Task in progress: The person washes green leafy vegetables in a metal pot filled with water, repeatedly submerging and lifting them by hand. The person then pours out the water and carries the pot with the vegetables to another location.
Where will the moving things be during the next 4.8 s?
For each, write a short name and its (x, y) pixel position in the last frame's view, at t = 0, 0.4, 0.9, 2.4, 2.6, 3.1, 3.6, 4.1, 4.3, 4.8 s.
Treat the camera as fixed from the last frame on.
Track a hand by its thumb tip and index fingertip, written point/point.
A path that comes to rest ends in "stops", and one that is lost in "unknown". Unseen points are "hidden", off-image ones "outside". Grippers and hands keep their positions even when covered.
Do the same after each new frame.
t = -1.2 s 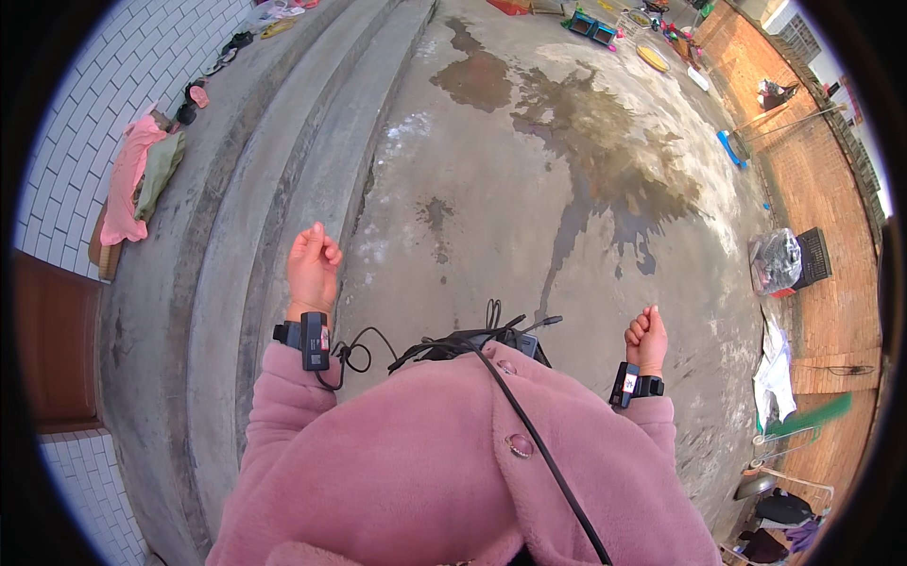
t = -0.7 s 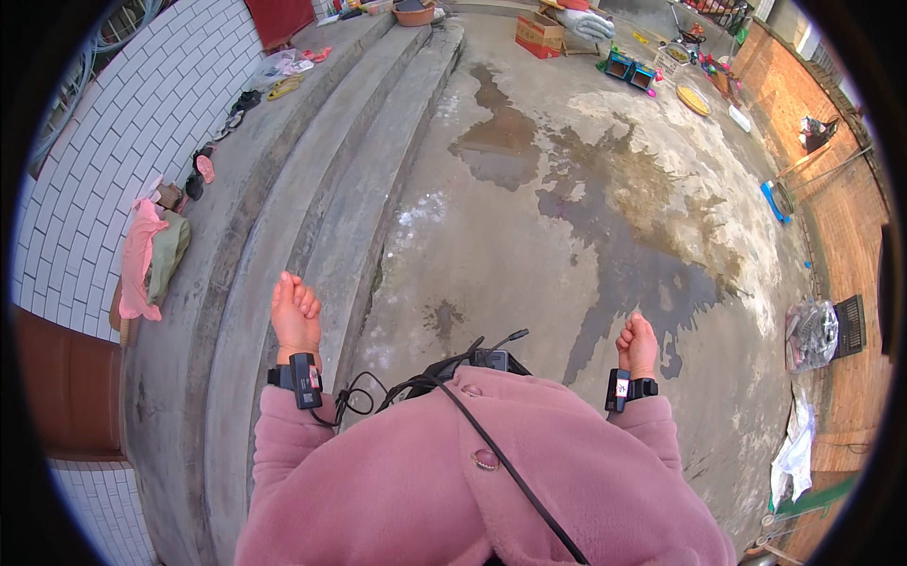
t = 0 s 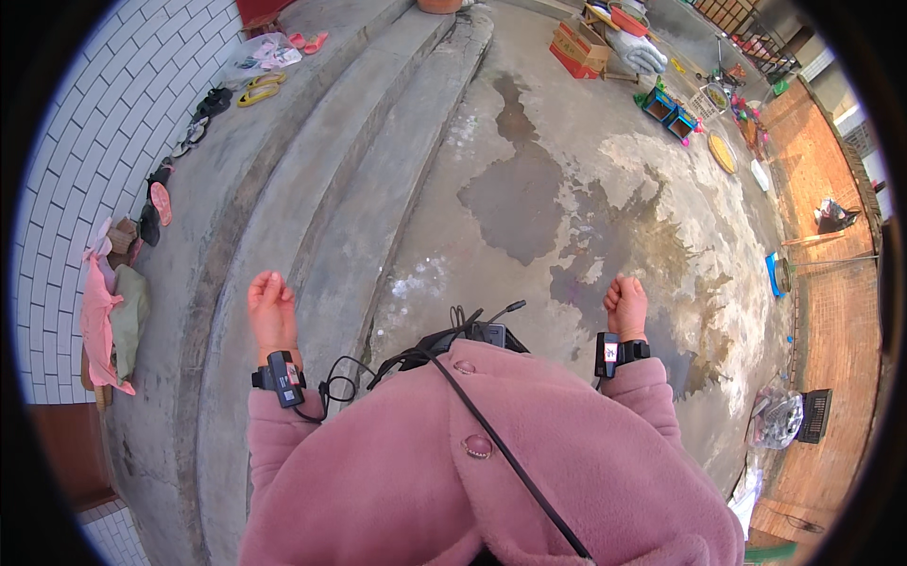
left hand: (273, 274)/(268, 271) (340, 100)/(342, 105) (381, 29)/(380, 30) outside outside outside outside outside stops
right hand: (620, 275)/(626, 289) (626, 173)/(627, 181) (610, 77)/(606, 82) outside outside outside outside outside outside outside

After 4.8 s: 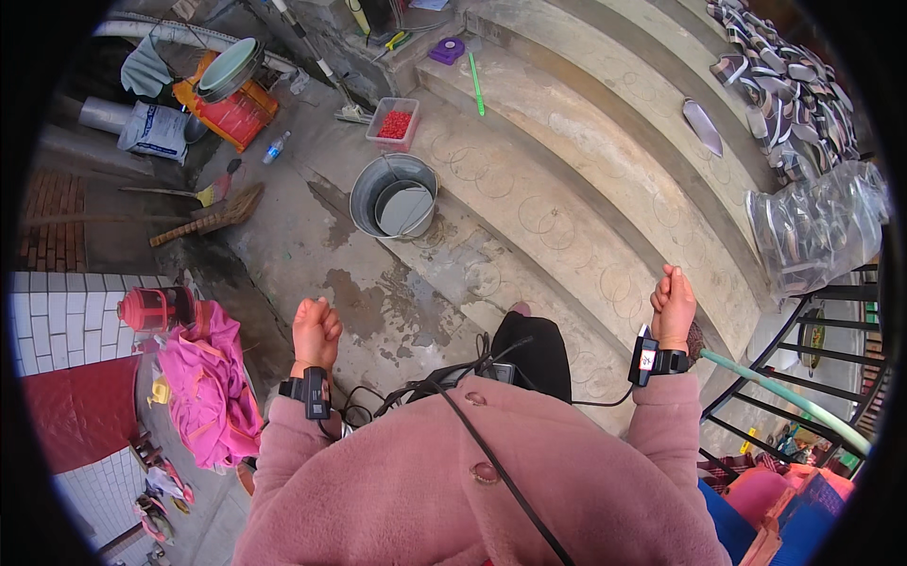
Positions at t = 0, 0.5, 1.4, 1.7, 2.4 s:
left hand: (322, 295)/(312, 314) (352, 67)/(360, 100) outside outside outside
right hand: (679, 270)/(665, 268) (747, 213)/(739, 210) (758, 31)/(755, 33) (772, 44)/(762, 43) outside

